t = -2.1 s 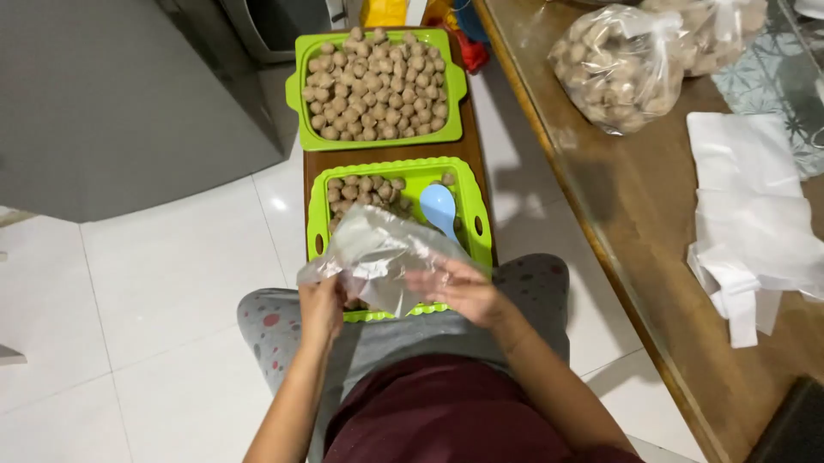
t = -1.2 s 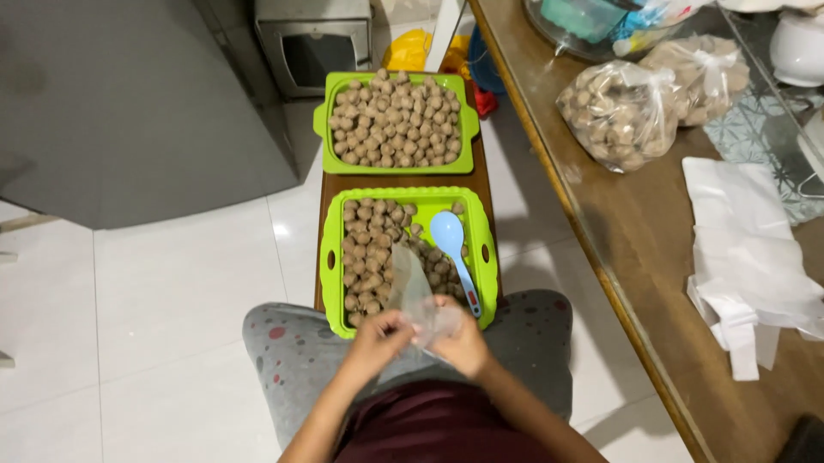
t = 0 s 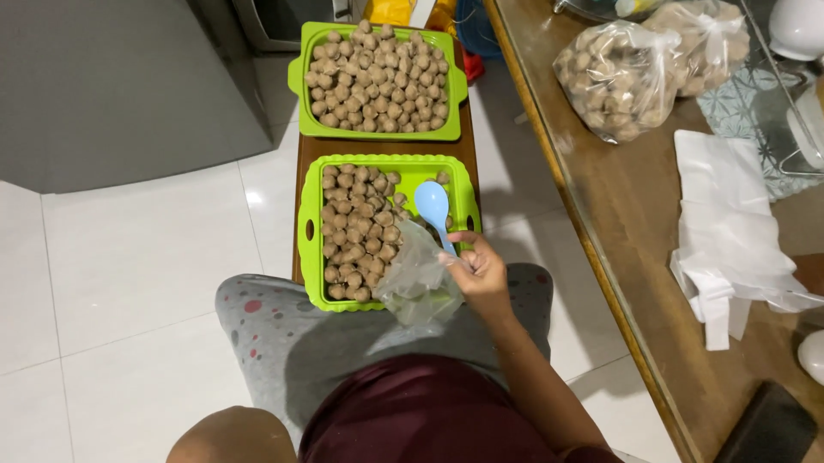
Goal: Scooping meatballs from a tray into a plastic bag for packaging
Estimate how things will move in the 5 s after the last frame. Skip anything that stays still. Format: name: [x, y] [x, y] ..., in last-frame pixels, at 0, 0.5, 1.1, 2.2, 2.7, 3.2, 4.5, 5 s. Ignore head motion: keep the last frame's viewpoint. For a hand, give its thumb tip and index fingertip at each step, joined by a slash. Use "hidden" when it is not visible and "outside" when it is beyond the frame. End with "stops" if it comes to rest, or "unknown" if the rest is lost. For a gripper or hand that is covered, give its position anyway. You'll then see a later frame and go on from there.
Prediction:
clear plastic bag: [417, 275] [425, 271] [410, 290] [380, 202] [337, 288] [301, 287] [304, 287] [308, 287]
right hand: [444, 259]/[448, 240] [439, 263]/[449, 235] [437, 277]/[427, 280] [436, 270]/[425, 259] [443, 258]/[456, 263] [477, 261]/[465, 230] [455, 239]/[453, 221] [444, 235]/[446, 228]

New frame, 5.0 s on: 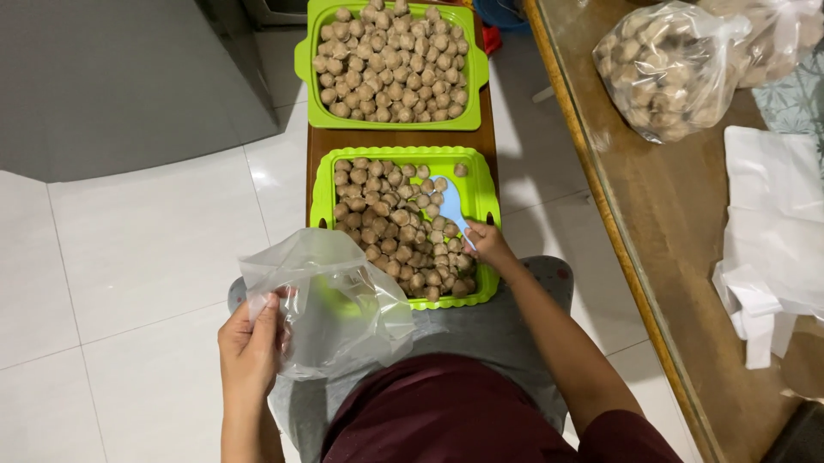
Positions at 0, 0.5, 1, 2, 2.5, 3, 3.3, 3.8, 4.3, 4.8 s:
clear plastic bag: [330, 304] [350, 299] [382, 277] [360, 283] [360, 285] [357, 284] [358, 283] [360, 282] stops
light blue plastic spoon: [451, 207] [454, 209] [458, 217] [420, 250] [439, 178] [431, 198] [434, 197] [427, 197] [429, 207] [432, 211]
left hand: [272, 297]/[293, 297] [296, 289]/[313, 287] [336, 258]/[350, 252] [308, 255]/[331, 246] [303, 267]/[325, 258] [301, 265]/[322, 257] [301, 264]/[322, 254] [303, 264]/[324, 254] [307, 262]/[328, 252] [310, 263]/[330, 253]
right hand: [464, 229]/[465, 220] [471, 234]/[467, 226] [497, 256]/[486, 241] [486, 288]/[469, 272] [461, 222]/[456, 200] [453, 227]/[450, 219] [458, 225]/[456, 218] [454, 224]/[450, 216] [457, 235]/[451, 224] [460, 236]/[456, 228]

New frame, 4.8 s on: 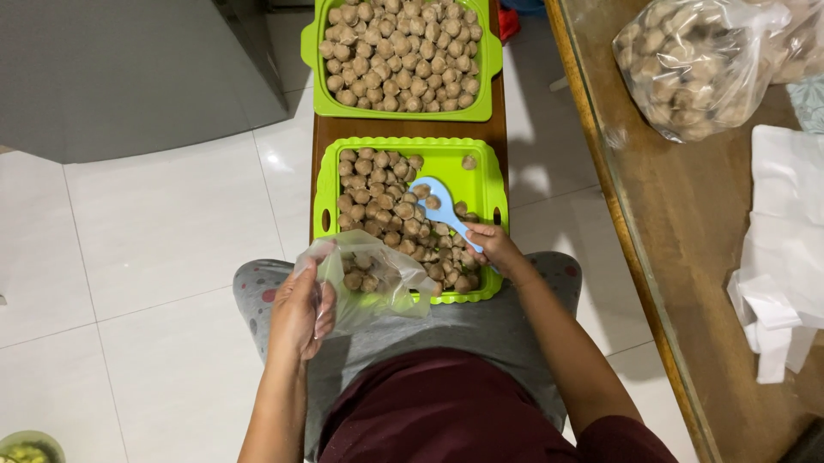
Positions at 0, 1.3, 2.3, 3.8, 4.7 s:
clear plastic bag: [367, 280] [363, 280] [365, 280] [348, 285] [351, 289]
light blue plastic spoon: [439, 206] [468, 206] [441, 203] [422, 243] [484, 243]
left hand: [310, 259]/[331, 249] [304, 258]/[326, 246] [304, 258]/[326, 246] [295, 263]/[310, 245] [300, 267]/[316, 249]
right hand: [467, 233]/[463, 223] [490, 249]/[489, 227] [462, 231]/[460, 222] [470, 295]/[457, 273] [517, 290]/[510, 270]

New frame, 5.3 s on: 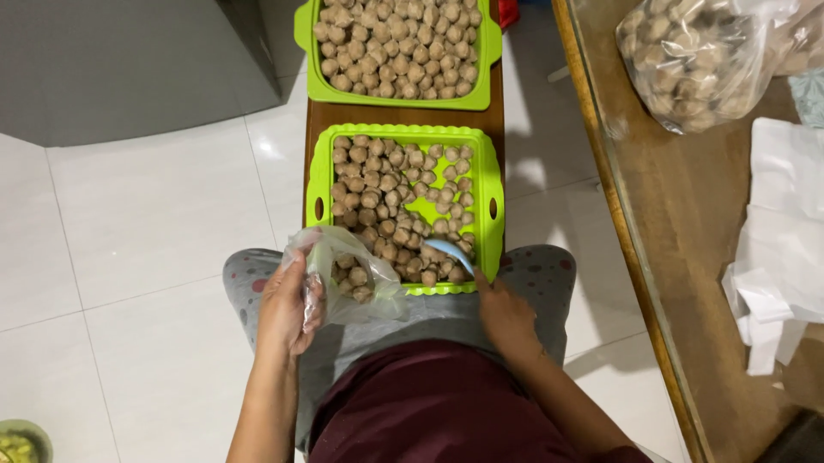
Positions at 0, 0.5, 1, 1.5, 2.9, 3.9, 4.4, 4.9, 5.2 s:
light blue plastic spoon: [448, 251] [444, 227] [459, 178] [454, 192] [350, 258] [453, 182] [455, 187] [396, 240] [419, 184]
left hand: [298, 252]/[314, 234] [299, 252]/[315, 234] [298, 254]/[314, 236] [301, 252]/[318, 236] [291, 253]/[308, 237] [302, 257]/[323, 252] [304, 252]/[325, 249] [299, 245]/[323, 238] [295, 249]/[316, 242]
right hand: [495, 298]/[478, 272] [477, 270]/[472, 252] [479, 232]/[479, 204] [465, 222]/[464, 213] [396, 298]/[380, 276] [478, 211]/[473, 203] [483, 218]/[482, 209] [454, 289]/[438, 263] [473, 251]/[457, 220]

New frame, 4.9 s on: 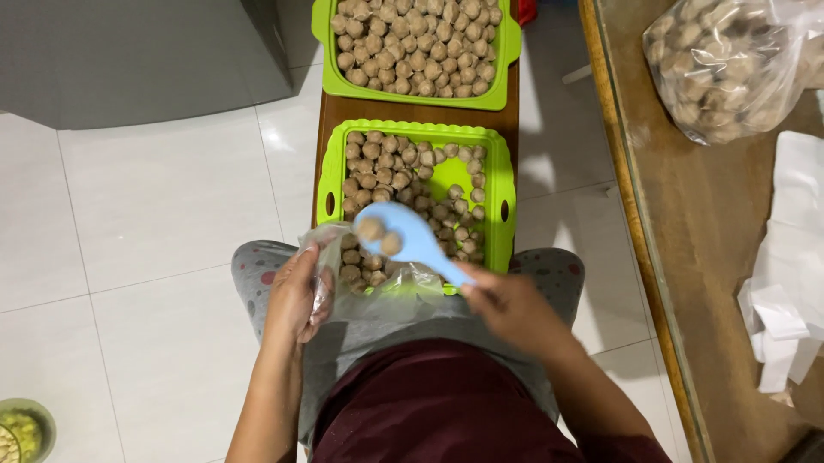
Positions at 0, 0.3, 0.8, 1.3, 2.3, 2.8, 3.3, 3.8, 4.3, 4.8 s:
light blue plastic spoon: [409, 240] [435, 184] [462, 157] [452, 177] [446, 183] [440, 206] [362, 255] [426, 242] [462, 184] [454, 184]
left hand: [313, 241]/[336, 235] [308, 246]/[329, 239] [305, 250]/[324, 246] [306, 250]/[325, 251] [307, 252]/[327, 248] [310, 249]/[330, 244] [297, 248]/[318, 231] [305, 257]/[322, 271] [312, 250]/[333, 262] [313, 248]/[340, 249]
right hand: [466, 292]/[451, 266] [487, 255]/[472, 223] [489, 203]/[483, 177] [466, 210]/[464, 200] [466, 216]/[466, 207] [485, 254]/[476, 238] [429, 314]/[410, 281] [506, 297]/[489, 285] [499, 221]/[492, 208] [486, 218]/[482, 205]

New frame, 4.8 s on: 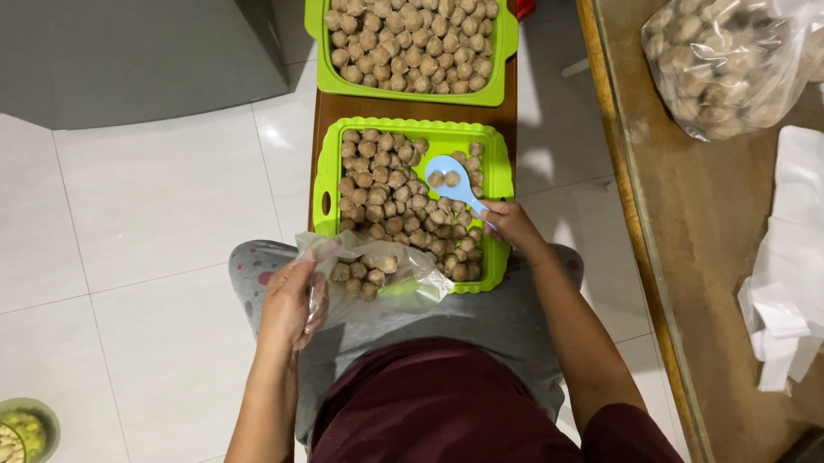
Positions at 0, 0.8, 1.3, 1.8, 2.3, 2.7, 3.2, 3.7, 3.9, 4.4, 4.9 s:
light blue plastic spoon: [452, 181] [381, 240] [453, 152] [434, 170] [436, 170] [447, 173] [396, 246] [452, 166] [468, 172] [441, 192] [455, 191]
left hand: [307, 250]/[335, 250] [306, 245]/[328, 248] [302, 254]/[330, 248] [300, 256]/[327, 248] [303, 255]/[328, 244] [304, 254]/[326, 249] [308, 247]/[332, 245] [301, 247]/[327, 244] [301, 248]/[328, 254] [304, 251]/[334, 254] [315, 268]/[326, 277]
right hand: [484, 215]/[480, 202] [449, 295]/[427, 263] [485, 216]/[474, 180] [457, 200]/[452, 192] [455, 200]/[451, 190] [472, 210]/[468, 199] [460, 301]/[440, 273] [491, 234]/[481, 203] [500, 220]/[495, 197] [467, 222]/[464, 211] [487, 227]/[483, 214]

